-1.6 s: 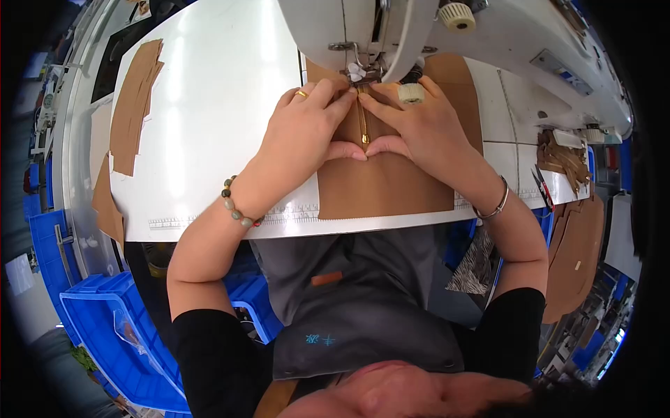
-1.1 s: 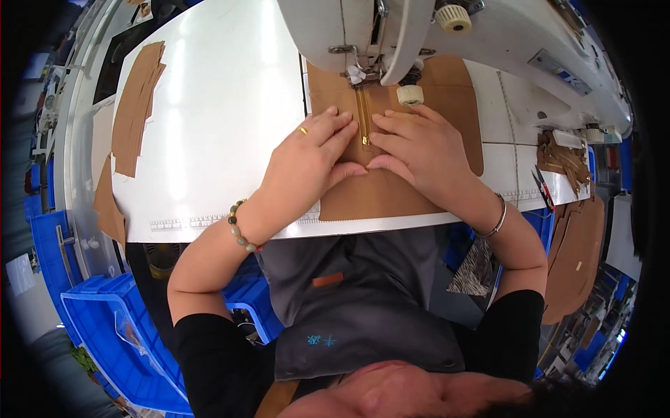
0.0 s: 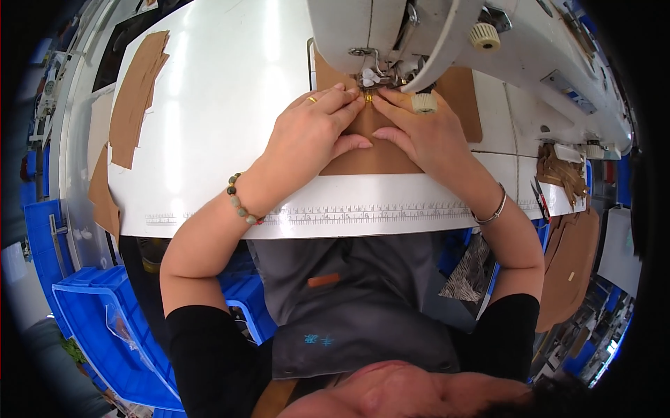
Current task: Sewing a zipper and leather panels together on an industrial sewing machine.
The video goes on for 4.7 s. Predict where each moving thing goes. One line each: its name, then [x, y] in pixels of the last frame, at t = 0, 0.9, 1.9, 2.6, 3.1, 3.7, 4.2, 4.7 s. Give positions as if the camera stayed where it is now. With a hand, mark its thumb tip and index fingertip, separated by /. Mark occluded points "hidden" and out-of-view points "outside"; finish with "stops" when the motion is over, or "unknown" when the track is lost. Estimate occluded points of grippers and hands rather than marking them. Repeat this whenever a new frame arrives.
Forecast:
brown panel with gold zipper and label: [396, 96] [396, 91] [395, 90] [396, 89] [396, 88] [417, 133] [417, 133] [413, 128]
right hand: [378, 134]/[378, 101] [383, 127]/[382, 102] [373, 135]/[374, 102] [372, 130]/[376, 101] [376, 129]/[380, 102] [372, 177]/[371, 146] [374, 142]/[378, 115] [371, 132]/[381, 114]

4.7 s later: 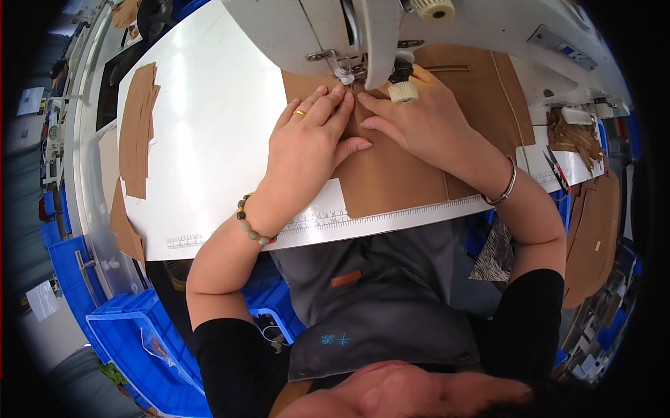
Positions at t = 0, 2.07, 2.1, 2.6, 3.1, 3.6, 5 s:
brown panel with gold zipper and label: [410, 115] [420, 100] [421, 99] [422, 98] [417, 110] [404, 191] [404, 212]
red-handled thread snips: [556, 168] [556, 168] [556, 168] [556, 168] [556, 168] [563, 163] [482, 101]
left hand: [364, 145]/[349, 95] [355, 128]/[348, 91] [354, 128]/[350, 91] [354, 154]/[367, 117] [335, 168]/[357, 134] [328, 232]/[342, 209] [334, 240]/[346, 229]
right hand: [368, 127]/[376, 106] [324, 192]/[331, 96] [304, 192]/[326, 74] [276, 172]/[278, 96] [359, 205]/[346, 170] [568, 164]/[569, 157] [485, 110]/[482, 94]

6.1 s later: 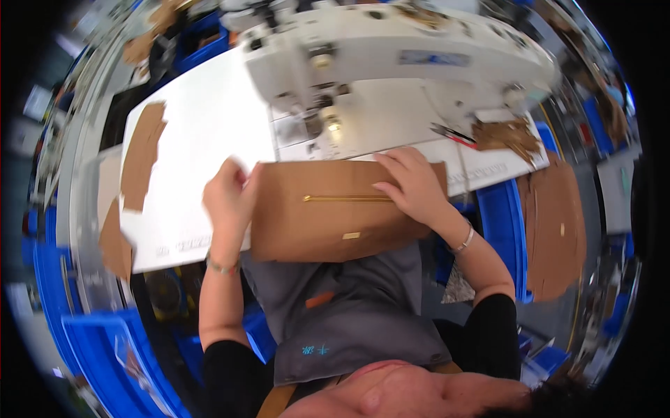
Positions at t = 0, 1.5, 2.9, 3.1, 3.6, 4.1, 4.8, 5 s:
brown panel with gold zipper and label: [350, 214] [547, 208] [548, 216] stops
brown zipper with gold teeth: hidden hidden [426, 189] [372, 193] [340, 190] [339, 187] [325, 198] [325, 199]
left hand: [258, 167]/[239, 184] [236, 186]/[227, 212] [280, 160]/[267, 153] [300, 126]/[290, 117] [271, 141]/[269, 132] [288, 137]/[299, 125] [294, 144]/[299, 126] [294, 142]/[298, 122]
right hand: [375, 188]/[378, 155] [541, 215]/[566, 204] [416, 173]/[405, 160] [363, 186]/[350, 178] [330, 182]/[312, 175] [325, 184]/[301, 177] [326, 184]/[319, 177] [328, 185]/[317, 177]

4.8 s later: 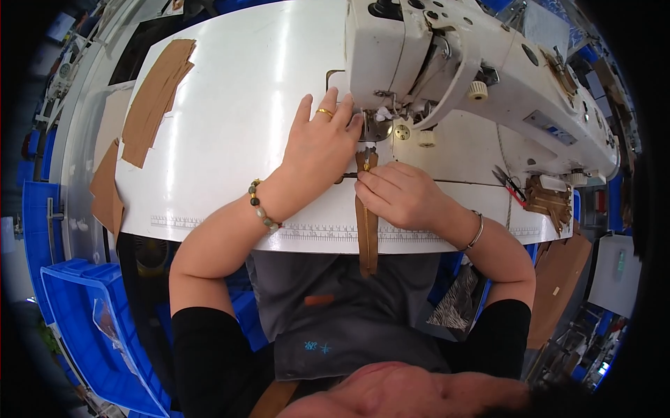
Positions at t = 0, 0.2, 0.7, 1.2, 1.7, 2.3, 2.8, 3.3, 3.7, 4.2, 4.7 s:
brown zipper with gold teeth: [366, 212] [366, 212] [365, 214] [365, 214] [363, 214] [370, 215] [398, 209] [397, 208] [398, 208] [402, 203] [404, 205]
narrow brown leather strip: hidden hidden hidden [152, 107] [152, 94] [272, 174] [364, 214] [363, 208] [364, 206] [377, 205] [379, 205]
left hand: [344, 135]/[355, 115] [345, 132]/[355, 110] [346, 131]/[351, 108] [256, 92]/[253, 76] [138, 118]/[142, 121] [245, 183]/[263, 172] [335, 198]/[333, 180] [346, 148]/[356, 115] [354, 141]/[348, 111] [339, 177]/[359, 145] [353, 182]/[363, 143]
right hand: [371, 195]/[367, 188] [372, 197]/[365, 186] [372, 196]/[364, 187] [372, 195]/[366, 185] [375, 192]/[366, 184] [371, 191]/[356, 176] [389, 173]/[373, 156] [391, 176]/[370, 153] [394, 174]/[373, 152] [391, 167]/[368, 148] [391, 166]/[371, 147]

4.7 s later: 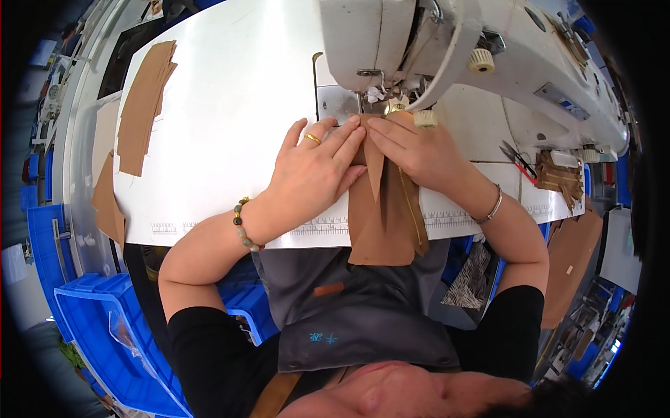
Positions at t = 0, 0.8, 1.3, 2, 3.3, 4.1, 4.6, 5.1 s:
brown zipper with gold teeth: [408, 190] [410, 178] [409, 226] [403, 287] [384, 175] [378, 178] [377, 176] [379, 181]
narrow brown leather strip: [380, 193] [383, 179] [386, 171] [390, 174] [391, 174] [390, 176] [387, 174] [390, 180]
left hand: [353, 168]/[359, 127] [357, 148]/[360, 112] [346, 266]/[360, 239] [364, 161]/[358, 110] [362, 181]/[362, 114] [353, 182]/[362, 128] [357, 177]/[355, 117] [354, 184]/[362, 130]
right hand: [391, 149]/[368, 130] [394, 128]/[371, 109] [392, 235]/[370, 216] [396, 264]/[367, 243] [384, 150]/[369, 133] [388, 163]/[371, 139] [389, 164]/[365, 130] [386, 176]/[370, 138]

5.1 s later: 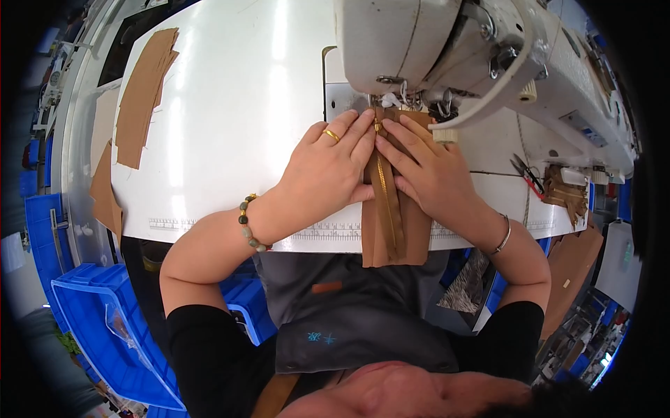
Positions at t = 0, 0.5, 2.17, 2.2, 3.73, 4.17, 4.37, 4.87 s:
brown zipper with gold teeth: [385, 186] [388, 180] [380, 169] [380, 169] [378, 177] stops
narrow brown leather strip: [399, 188] [401, 186] [404, 172] [404, 172] [400, 180] stops
brown panel with slot and pale backing: hidden hidden [104, 198] [104, 198] [104, 198] [104, 198] [102, 195] [88, 212]
left hand: [359, 187]/[371, 131] [368, 178]/[370, 121] [363, 233]/[377, 213] [362, 233]/[377, 214] [360, 256]/[371, 246] [172, 191]/[144, 181] [124, 194]/[110, 198] [69, 213]/[67, 209]
right hand: [393, 181]/[379, 141] [396, 173]/[382, 134] [380, 254]/[375, 246] [380, 254]/[374, 246] [378, 207]/[374, 135] [385, 205]/[380, 128] stops

